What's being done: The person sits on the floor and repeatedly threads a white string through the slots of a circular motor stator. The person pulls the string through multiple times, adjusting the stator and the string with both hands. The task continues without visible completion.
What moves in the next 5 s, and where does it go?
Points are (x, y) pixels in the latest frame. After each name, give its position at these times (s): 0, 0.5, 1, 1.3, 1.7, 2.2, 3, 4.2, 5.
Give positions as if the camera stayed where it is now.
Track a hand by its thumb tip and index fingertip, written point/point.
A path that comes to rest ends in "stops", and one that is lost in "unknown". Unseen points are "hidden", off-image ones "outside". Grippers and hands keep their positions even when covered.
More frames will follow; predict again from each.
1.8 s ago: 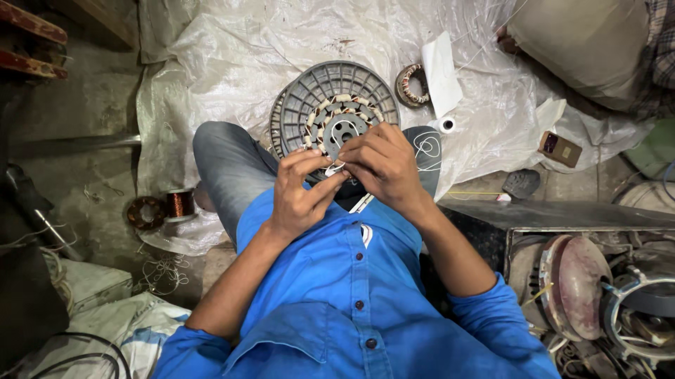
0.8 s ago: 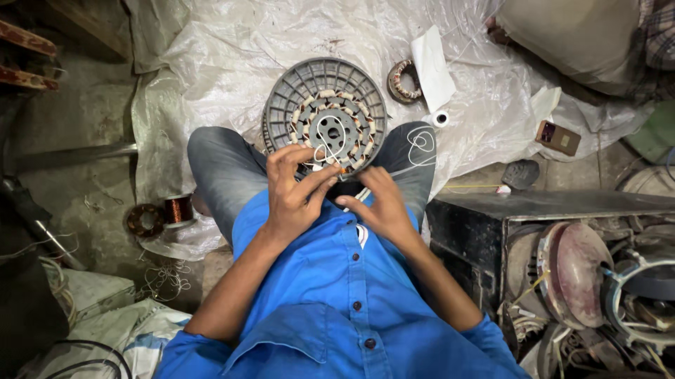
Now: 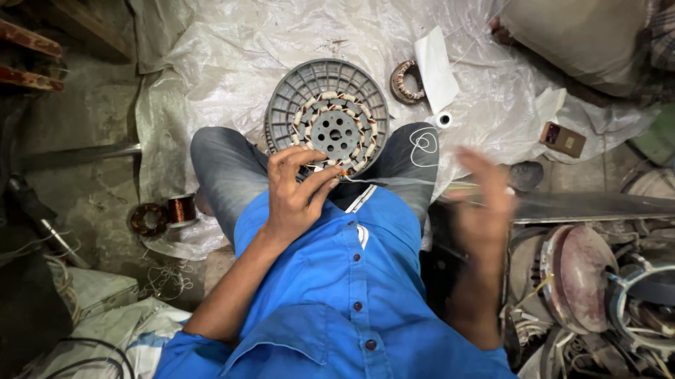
white string: (392, 181) (359, 193) (344, 202) (346, 200) (340, 203) (338, 201) (375, 208) (332, 209) (283, 189)
left hand: (337, 182)/(338, 168) (335, 180)/(338, 167) (336, 181)/(334, 170) (332, 183)/(333, 178) (336, 180)/(331, 168) (332, 179)/(330, 165) (346, 224)/(353, 209) (285, 217)/(295, 212) (171, 191)/(195, 185)
right hand: (446, 189)/(457, 163) (345, 198)/(346, 187) (339, 213)/(334, 197) (345, 206)/(338, 190) (340, 213)/(331, 198) (340, 215)/(331, 201) (396, 213)/(395, 206) (378, 208)/(384, 202) (387, 202)/(389, 195)

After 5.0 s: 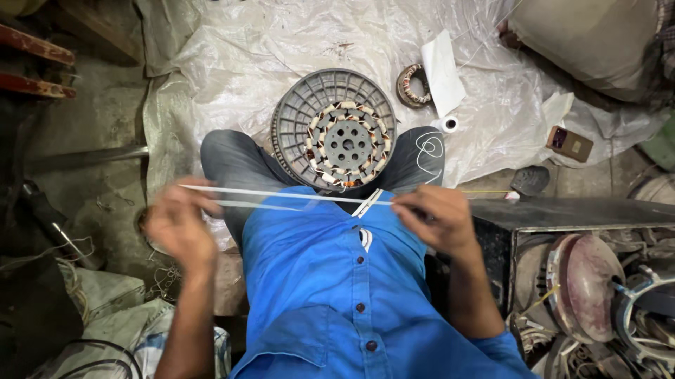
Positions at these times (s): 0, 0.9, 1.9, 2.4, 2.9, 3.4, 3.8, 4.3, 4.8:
white string: (290, 196) (284, 192) (272, 181) (290, 175) (303, 203) (275, 190) (281, 184) (281, 185) (271, 183)
left hand: (181, 196)/(204, 190) (191, 186)/(169, 172) (340, 243)/(344, 224) (286, 207)/(263, 181) (265, 205)/(277, 206) (259, 209)/(258, 201) (357, 235)/(362, 218) (358, 226)/(360, 214) (349, 216)/(341, 197)
right hand: (392, 210)/(395, 203) (392, 215)/(396, 209) (354, 237)/(356, 228) (372, 219)/(376, 212) (392, 209)/(393, 200) (425, 188)/(427, 182) (373, 230)/(377, 219) (384, 204)/(381, 195) (372, 207)/(367, 198)

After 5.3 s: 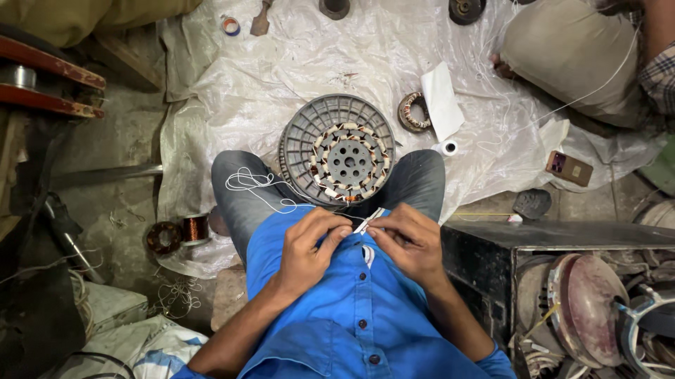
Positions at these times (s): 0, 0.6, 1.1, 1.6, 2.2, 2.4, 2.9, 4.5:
white string: (274, 200) (275, 196) (273, 197) (269, 196) (270, 196) (267, 190) (265, 192) (282, 189)
left hand: (348, 229)/(346, 221) (339, 222)/(337, 214) (332, 217)/(330, 208) (332, 217)/(330, 209) (333, 218)/(330, 209) (338, 218)/(332, 205) (345, 222)/(351, 212) (340, 226)/(353, 227)
right hand: (369, 230)/(371, 222) (373, 222)/(373, 217) (377, 192)/(375, 189) (375, 192)/(373, 189) (375, 192)/(372, 188) (371, 185)/(368, 179) (358, 191)/(357, 181) (382, 213)/(386, 189)

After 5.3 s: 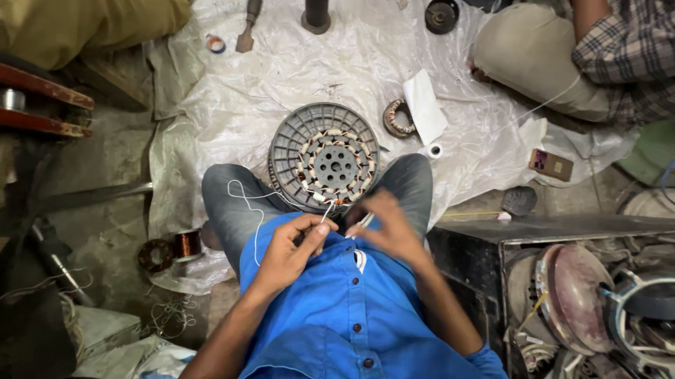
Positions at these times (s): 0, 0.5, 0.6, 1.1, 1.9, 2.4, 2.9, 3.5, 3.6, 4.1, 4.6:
white string: (262, 211) (302, 210) (322, 213) (379, 198) (328, 212) (387, 191) (395, 193) (396, 189) (393, 188) (361, 209) (373, 202)
left hand: (325, 228)/(335, 231) (320, 228)/(330, 231) (322, 228)/(332, 231) (320, 226)/(330, 227) (317, 226)/(327, 228) (311, 228)/(321, 232) (317, 230)/(326, 230) (322, 235)/(331, 236) (322, 236)/(329, 237) (316, 233)/(326, 235) (308, 241)/(327, 242)
right hand: (362, 229)/(362, 211) (356, 223)/(363, 207) (345, 233)/(347, 221) (443, 181)/(460, 161) (373, 221)/(384, 193) (501, 177)/(497, 172) (472, 183)/(474, 182) (425, 246)/(430, 247) (416, 238)/(423, 240) (367, 225)/(361, 218) (438, 201)/(451, 190)

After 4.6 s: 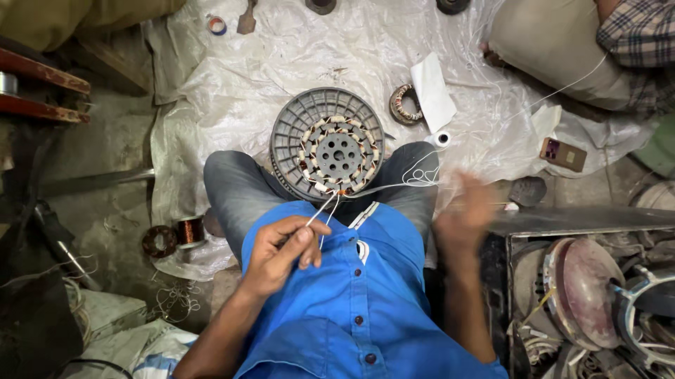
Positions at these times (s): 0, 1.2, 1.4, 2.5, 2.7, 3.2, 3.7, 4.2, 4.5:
white string: (374, 189) (336, 173) (333, 173) (346, 185) (349, 184) (344, 208) (348, 207) (363, 241) (354, 235)
left hand: (306, 230)/(325, 230) (326, 207)/(321, 192) (322, 201)/(322, 193) (327, 201)/(327, 190) stops
right hand: (442, 189)/(457, 178) (338, 212)/(340, 207) (335, 203)/(335, 196) (519, 152)/(459, 93) (494, 155)/(454, 127) (374, 258)/(370, 244) (336, 221)/(339, 207) (350, 237)/(352, 215) (331, 213)/(322, 214)

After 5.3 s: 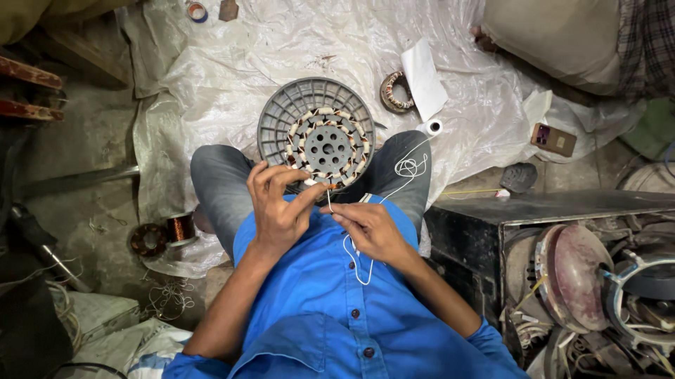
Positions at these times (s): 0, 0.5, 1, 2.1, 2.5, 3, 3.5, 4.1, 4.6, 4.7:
white string: (364, 216) (362, 215) (364, 220) (323, 188) (339, 222) (310, 195) (271, 191) (262, 206) (255, 196) (256, 197)
left hand: (319, 196)/(324, 185) (314, 193)/(323, 183) (340, 242)/(350, 224) (209, 200)/(209, 191) (326, 243)/(332, 222) (266, 221)/(236, 196) (118, 204)/(120, 198) (166, 211)/(182, 210) (345, 241)/(341, 218) (321, 227)/(319, 217)
right hand: (335, 218)/(324, 204) (336, 230)/(326, 216) (357, 265)/(351, 251) (410, 186)/(410, 180) (347, 234)/(351, 224) (363, 219)/(364, 212) (397, 187)/(399, 179) (369, 214)/(373, 206) (349, 238)/(352, 229) (360, 228)/(362, 219)

